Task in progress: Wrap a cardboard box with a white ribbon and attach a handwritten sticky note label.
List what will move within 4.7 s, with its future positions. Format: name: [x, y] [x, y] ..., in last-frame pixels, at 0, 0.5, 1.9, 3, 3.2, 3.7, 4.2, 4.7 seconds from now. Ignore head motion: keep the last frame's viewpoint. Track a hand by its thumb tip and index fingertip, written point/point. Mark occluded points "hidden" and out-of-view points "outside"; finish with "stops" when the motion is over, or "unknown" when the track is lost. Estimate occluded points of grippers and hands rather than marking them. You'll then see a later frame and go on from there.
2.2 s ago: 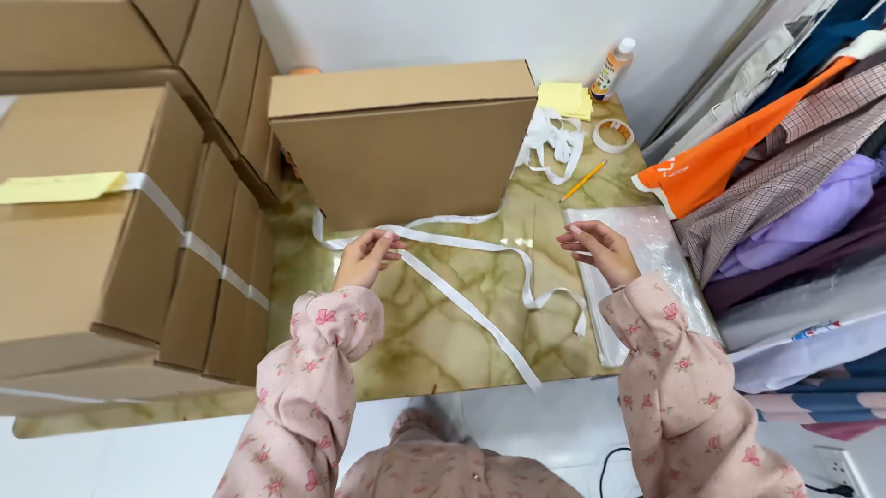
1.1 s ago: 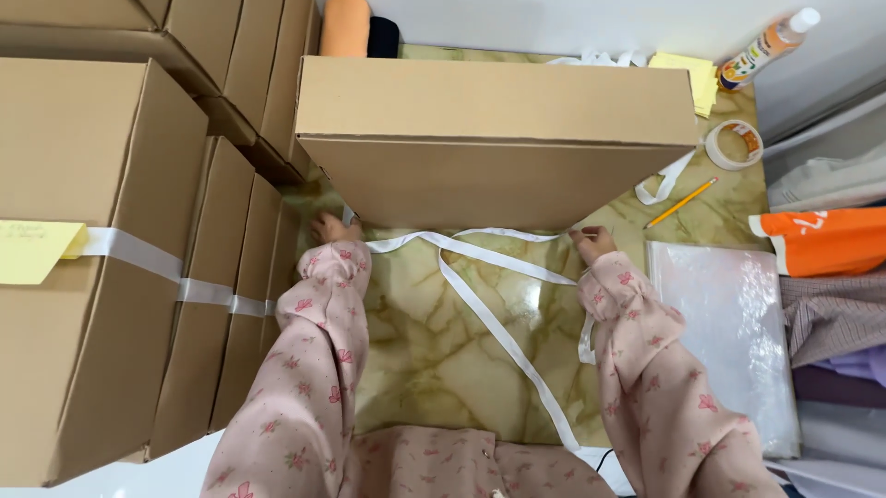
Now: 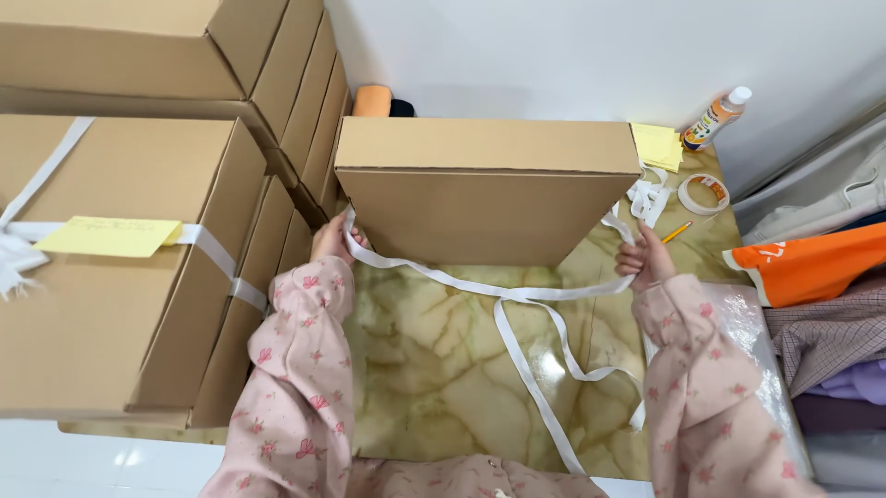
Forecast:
long white ribbon: [498, 292] [492, 299] [471, 441] [491, 491] [497, 497] outside [514, 492] [503, 451]
left hand: [347, 211]/[345, 220] [410, 247]/[416, 245] [469, 420]/[486, 429] [505, 481]/[512, 494] [506, 477]/outside [526, 491]/[535, 497] outside outside/[507, 489]
right hand: [636, 218]/[636, 242] [579, 251]/[575, 249] [550, 446]/[534, 436] outside outside outside [536, 419]/[513, 428] [508, 420]/[480, 426]

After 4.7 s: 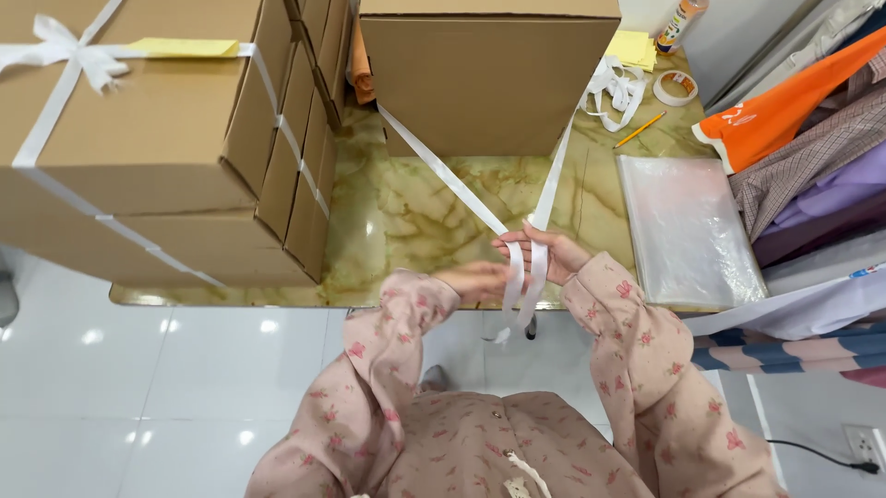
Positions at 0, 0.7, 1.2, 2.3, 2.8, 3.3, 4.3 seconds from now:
long white ribbon: [522, 246] [500, 197] [503, 188] [513, 163] [500, 146] [489, 152] [480, 147]
left hand: [518, 279]/[526, 277] [492, 156]/[525, 168] [499, 162]/[521, 178] [508, 139]/[521, 173] [507, 152]/[518, 191] [440, 121]/[449, 126] [477, 126]/[480, 133]
right hand: [524, 223]/[501, 239] [501, 203]/[474, 221] [510, 216]/[496, 219] [514, 145]/[508, 155] [498, 129]/[491, 136] [487, 140]/[479, 148] [480, 147]/[480, 148]

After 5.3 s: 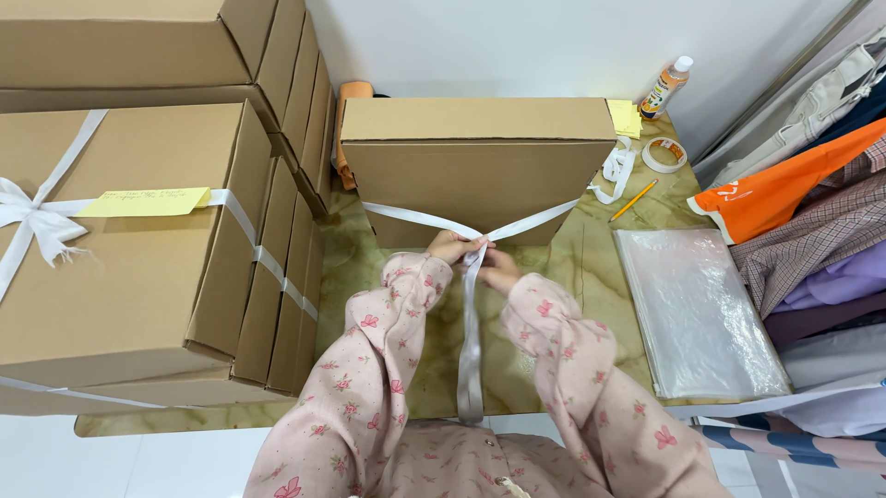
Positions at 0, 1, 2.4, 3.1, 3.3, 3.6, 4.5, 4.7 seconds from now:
long white ribbon: [479, 246] [473, 237] [478, 230] [479, 223] [479, 217] [484, 215] [484, 212] [483, 221]
left hand: [493, 237]/[489, 243] [450, 243]/[446, 247] [448, 234]/[446, 232] [487, 153]/[484, 145] [496, 122]/[489, 129] [498, 111]/[500, 122] [458, 65]/[469, 91] [483, 86]/[484, 109]
right hand: [463, 271]/[466, 256] [491, 235]/[493, 240] [496, 226]/[497, 231] [465, 242]/[470, 240] [464, 242]/[468, 242] [456, 242]/[462, 242] [451, 284]/[454, 276] [459, 289]/[461, 281]

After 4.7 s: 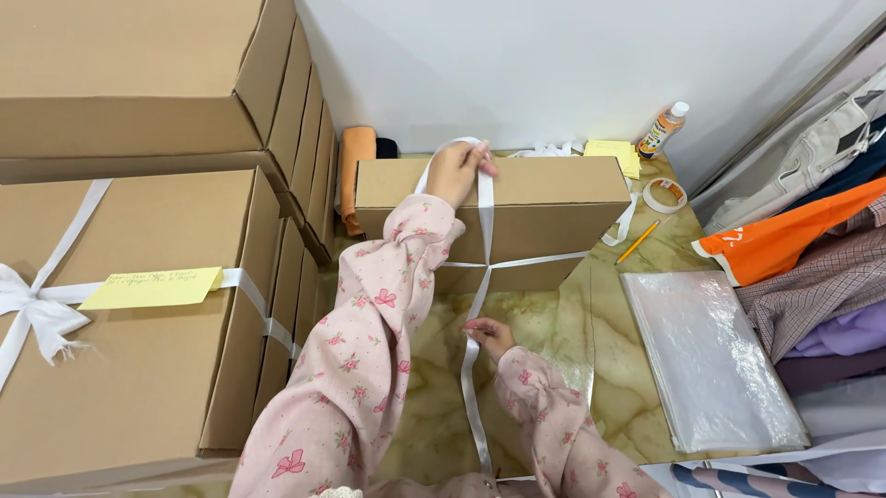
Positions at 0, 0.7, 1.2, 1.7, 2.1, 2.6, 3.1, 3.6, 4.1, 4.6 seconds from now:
flat brown cardboard box: [489, 221] [492, 227] [486, 232] [528, 198] [535, 227] [507, 301] [491, 312] [478, 301] [472, 302] [480, 318]
long white ribbon: [489, 266] [488, 262] [485, 268] [501, 253] [485, 296] [480, 354] [487, 261] [470, 275] [481, 290] [486, 307]
left hand: [491, 142]/[491, 162] [514, 199]/[499, 150] [506, 246]/[496, 178] [467, 240]/[434, 160] [434, 291]/[426, 195] [426, 363]/[441, 254] [459, 374]/[501, 309] [479, 386]/[503, 359] [507, 409]/[505, 376] [488, 299]/[493, 308]
right hand: [463, 330]/[464, 321] [465, 341]/[463, 334] [489, 348]/[487, 341] [576, 291]/[571, 284] [596, 291]/[597, 284] [590, 259]/[581, 252] [516, 223]/[526, 219] [480, 225]/[488, 224] [496, 255]/[500, 253] [500, 287]/[513, 281]

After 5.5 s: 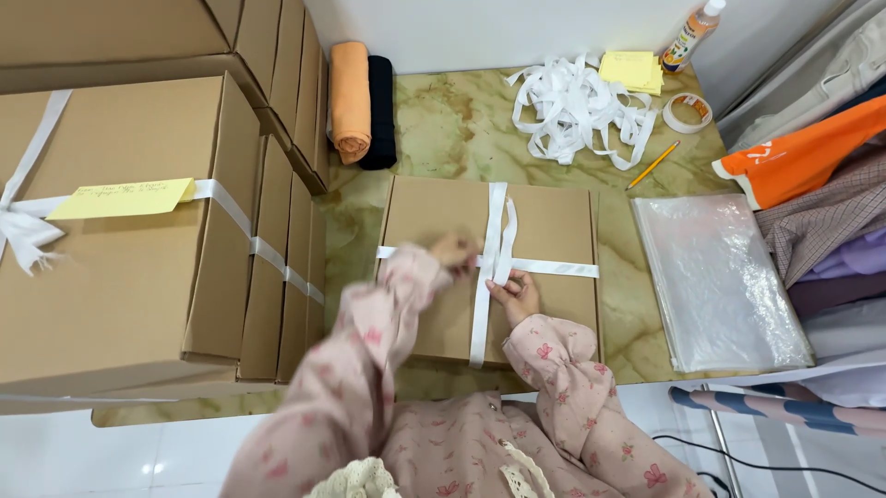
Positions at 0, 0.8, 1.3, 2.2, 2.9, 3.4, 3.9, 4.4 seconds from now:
long white ribbon: [494, 263] [487, 265] [478, 265] [481, 256] [481, 244] [495, 248] [485, 239] [485, 246]
left hand: [485, 245]/[479, 262] [482, 248]/[486, 269] [482, 252]/[490, 260] [492, 240]/[496, 244] [484, 232]/[483, 238] [501, 241]/[498, 245] [488, 225]/[486, 227] [490, 239]/[487, 241]
right hand: [486, 281]/[503, 271] [489, 273]/[497, 272] [493, 287]/[496, 272] [501, 242]/[458, 260] [517, 250]/[530, 257] [554, 248]/[561, 244] [549, 223]/[552, 222] [561, 225]/[573, 214]

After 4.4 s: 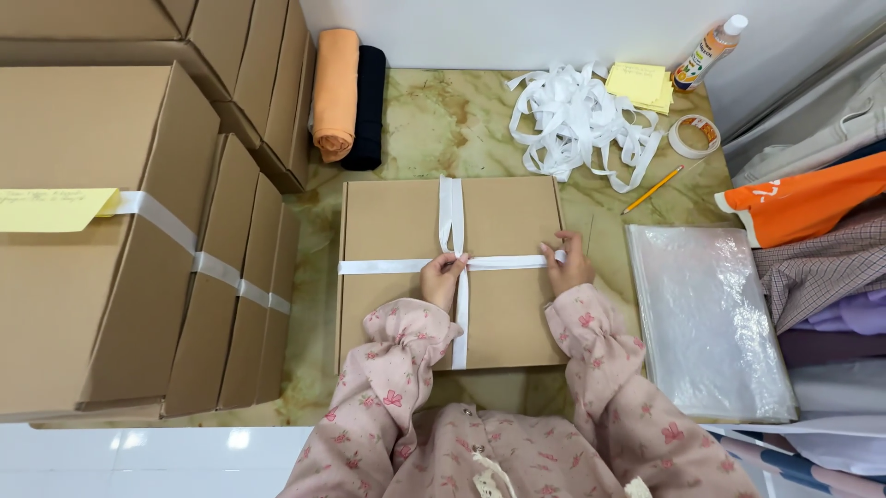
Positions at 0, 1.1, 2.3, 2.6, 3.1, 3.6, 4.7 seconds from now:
left hand: [467, 255]/[464, 256] [462, 253]/[456, 248] [438, 255]/[432, 237] [456, 263]/[446, 260] [458, 270]/[443, 260] [451, 265]/[446, 264] [434, 263]/[432, 256]
right hand: [544, 246]/[558, 236] [459, 248]/[467, 247] [456, 259]/[471, 252] [456, 258]/[466, 252] [457, 258]/[468, 253] [457, 257]/[471, 254] [459, 259]/[463, 250]

